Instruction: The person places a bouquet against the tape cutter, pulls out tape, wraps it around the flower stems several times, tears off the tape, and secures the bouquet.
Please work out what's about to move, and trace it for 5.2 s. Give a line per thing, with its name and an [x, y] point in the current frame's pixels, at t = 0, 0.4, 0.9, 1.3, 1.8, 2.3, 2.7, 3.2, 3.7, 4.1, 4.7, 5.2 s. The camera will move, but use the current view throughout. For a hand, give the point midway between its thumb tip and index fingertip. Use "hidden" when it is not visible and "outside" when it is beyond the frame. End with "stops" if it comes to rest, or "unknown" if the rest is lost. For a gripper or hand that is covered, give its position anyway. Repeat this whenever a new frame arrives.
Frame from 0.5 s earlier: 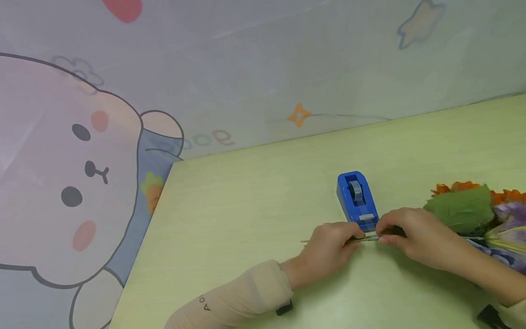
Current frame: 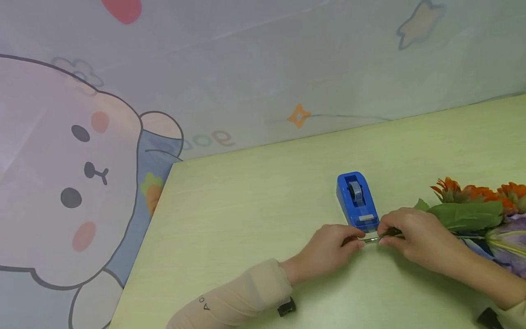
artificial flower bouquet: [468, 227] [468, 227] [466, 227] [465, 223] [466, 222] [462, 220] [458, 215] [455, 214] [456, 214] [455, 209] [456, 206] [456, 211]

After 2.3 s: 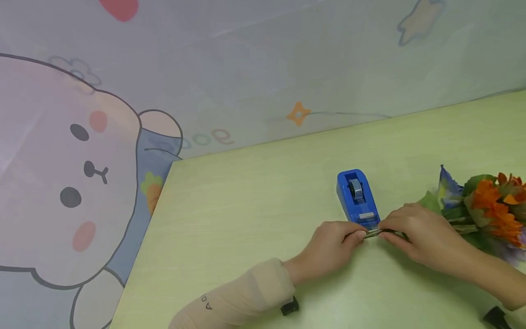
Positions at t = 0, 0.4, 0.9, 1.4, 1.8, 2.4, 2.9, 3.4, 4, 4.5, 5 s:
artificial flower bouquet: [463, 218] [459, 212] [456, 211] [457, 211] [455, 206] [456, 203] [457, 208] [457, 211] [457, 208] [457, 209] [458, 214]

